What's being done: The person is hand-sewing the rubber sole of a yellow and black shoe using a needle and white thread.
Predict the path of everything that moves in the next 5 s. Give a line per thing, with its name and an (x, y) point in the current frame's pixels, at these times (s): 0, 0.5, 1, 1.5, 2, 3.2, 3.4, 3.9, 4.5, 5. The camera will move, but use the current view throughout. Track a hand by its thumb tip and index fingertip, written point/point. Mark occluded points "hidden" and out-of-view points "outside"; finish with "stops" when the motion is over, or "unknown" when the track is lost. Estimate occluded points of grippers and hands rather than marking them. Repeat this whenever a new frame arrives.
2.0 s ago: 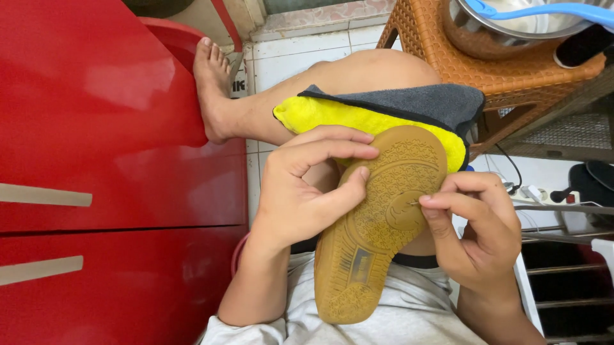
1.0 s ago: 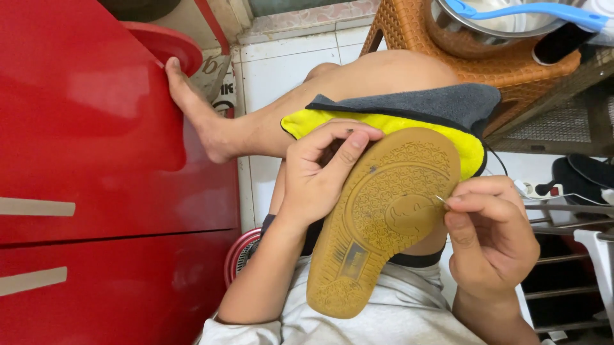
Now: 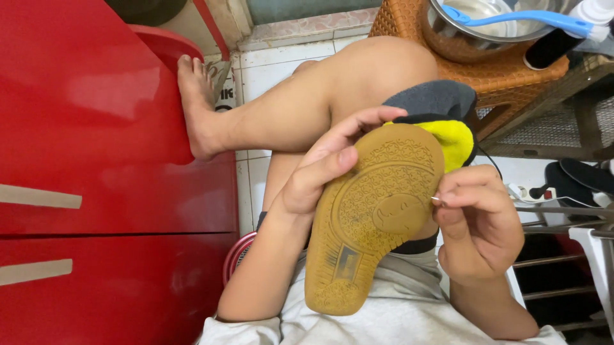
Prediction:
thin metal needle tool: (439, 199) (423, 170) (417, 180) (415, 180) (413, 181) (422, 187) (422, 184) stops
left hand: (352, 153)/(400, 114) (366, 139)/(401, 104) (369, 138)/(400, 116) (380, 146)/(403, 117) (383, 145)/(405, 116) (358, 130)/(368, 122) (368, 132)/(380, 125) (284, 59)/(292, 59) (267, 43)/(267, 49) (282, 50)/(291, 51)
right hand: (446, 206)/(446, 200) (434, 179)/(430, 172) (432, 185)/(428, 180) (433, 187)/(426, 181) (432, 187)/(425, 180) (434, 191)/(431, 186) (435, 189)/(431, 184) stops

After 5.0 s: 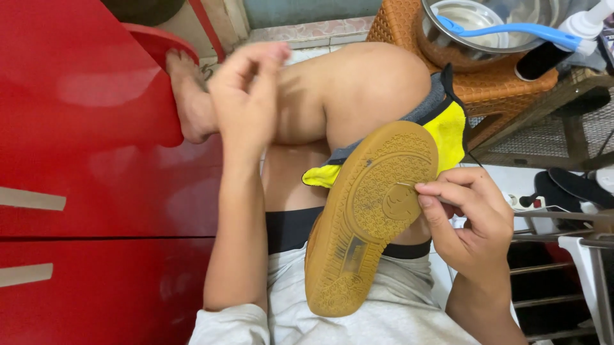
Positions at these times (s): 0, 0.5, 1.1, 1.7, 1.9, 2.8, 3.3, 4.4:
thin metal needle tool: (413, 186) (420, 185) (386, 217) (386, 210) (391, 209) (455, 213) (438, 182) (427, 177)
left hand: (279, 52)/(288, 54) (370, 152)/(391, 129) (366, 147)/(388, 129) (367, 145)/(388, 128) (366, 145)/(388, 128) (367, 179)/(375, 172) (381, 174)/(377, 141) (383, 177)/(379, 124)
right hand: (424, 193)/(422, 186) (433, 191)/(429, 186) (411, 219)/(396, 215) (413, 214)/(395, 211) (416, 213)/(399, 211) (453, 223)/(460, 212) (447, 198)/(447, 187) (448, 186)/(438, 177)

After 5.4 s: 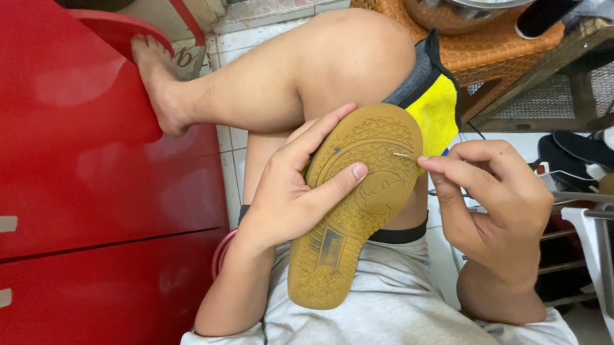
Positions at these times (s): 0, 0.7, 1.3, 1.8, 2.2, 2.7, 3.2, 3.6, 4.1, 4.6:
thin metal needle tool: (414, 158) (417, 157) (424, 151) (403, 212) (424, 164) (412, 160) (415, 163) (400, 200) (410, 156) (405, 160)
left hand: (362, 167)/(354, 105) (362, 167)/(354, 105) (362, 166)/(354, 104) (386, 218)/(384, 194) (299, 165)/(315, 182) (324, 140)/(331, 123) (360, 158)/(348, 124) (383, 196)/(378, 195) (325, 140)/(330, 137) (346, 149)/(347, 140)
right hand: (442, 164)/(426, 159) (447, 158)/(427, 157) (450, 156)/(432, 155) (425, 208)/(418, 205) (444, 172)/(436, 167) (436, 169)/(424, 161) (440, 165)/(427, 163) (425, 202)/(413, 196) (437, 168)/(424, 159) (437, 166)/(417, 161)

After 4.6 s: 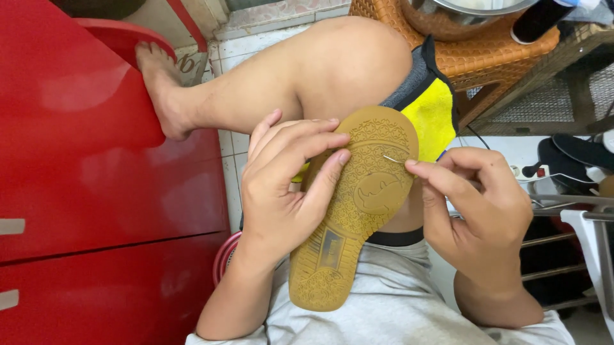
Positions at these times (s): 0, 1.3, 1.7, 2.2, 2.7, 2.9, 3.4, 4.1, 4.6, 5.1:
thin metal needle tool: (402, 162) (406, 155) (402, 151) (444, 107) (407, 155) (404, 152) (402, 151) (407, 154) (404, 158) (405, 158)
left hand: (344, 151)/(344, 143) (317, 129)/(316, 114) (324, 131)/(325, 113) (327, 133)/(328, 119) (333, 137)/(338, 125) (332, 137)/(339, 127) stops
right hand: (433, 168)/(413, 163) (434, 164)/(418, 158) (429, 161)/(415, 154) (460, 124)/(451, 112) (427, 165)/(418, 158) (426, 161)/(415, 156) (427, 159)/(412, 155) (433, 161)/(414, 157) stops

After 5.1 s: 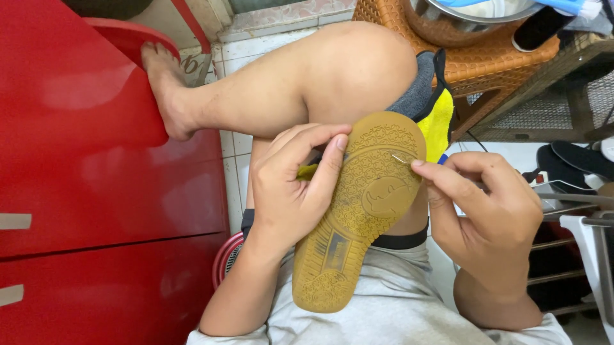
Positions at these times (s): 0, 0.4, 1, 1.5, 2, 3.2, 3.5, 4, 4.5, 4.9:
thin metal needle tool: (410, 162) (437, 156) (443, 155) (407, 170) (401, 206) (377, 225) (367, 228) (366, 224) stops
left hand: (340, 138)/(347, 134) (340, 138)/(347, 135) (340, 137)/(348, 130) (355, 148)/(372, 128) (353, 159)/(360, 135) (331, 200)/(324, 157) (327, 191)/(322, 153) stops
right hand: (436, 168)/(418, 165) (455, 157)/(445, 154) (455, 163)/(453, 161) (423, 179)/(418, 175) (417, 210)/(414, 207) (396, 225)/(391, 222) (391, 230)/(381, 225) (389, 230)/(378, 222) stops

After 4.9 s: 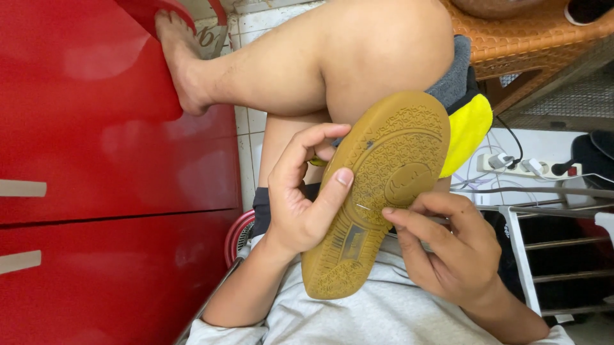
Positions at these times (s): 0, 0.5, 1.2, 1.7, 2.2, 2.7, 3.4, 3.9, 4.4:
thin metal needle tool: (378, 210) (382, 210) (497, 125) (455, 187) (383, 202) (382, 199) (378, 207) stops
right hand: (404, 217)/(391, 211) (407, 217)/(395, 210) (505, 139)/(498, 128) (468, 190)/(467, 187) (411, 206)/(396, 203) (409, 204)/(394, 201) (417, 206)/(388, 206) (411, 205)/(386, 207) (411, 207)/(387, 208)

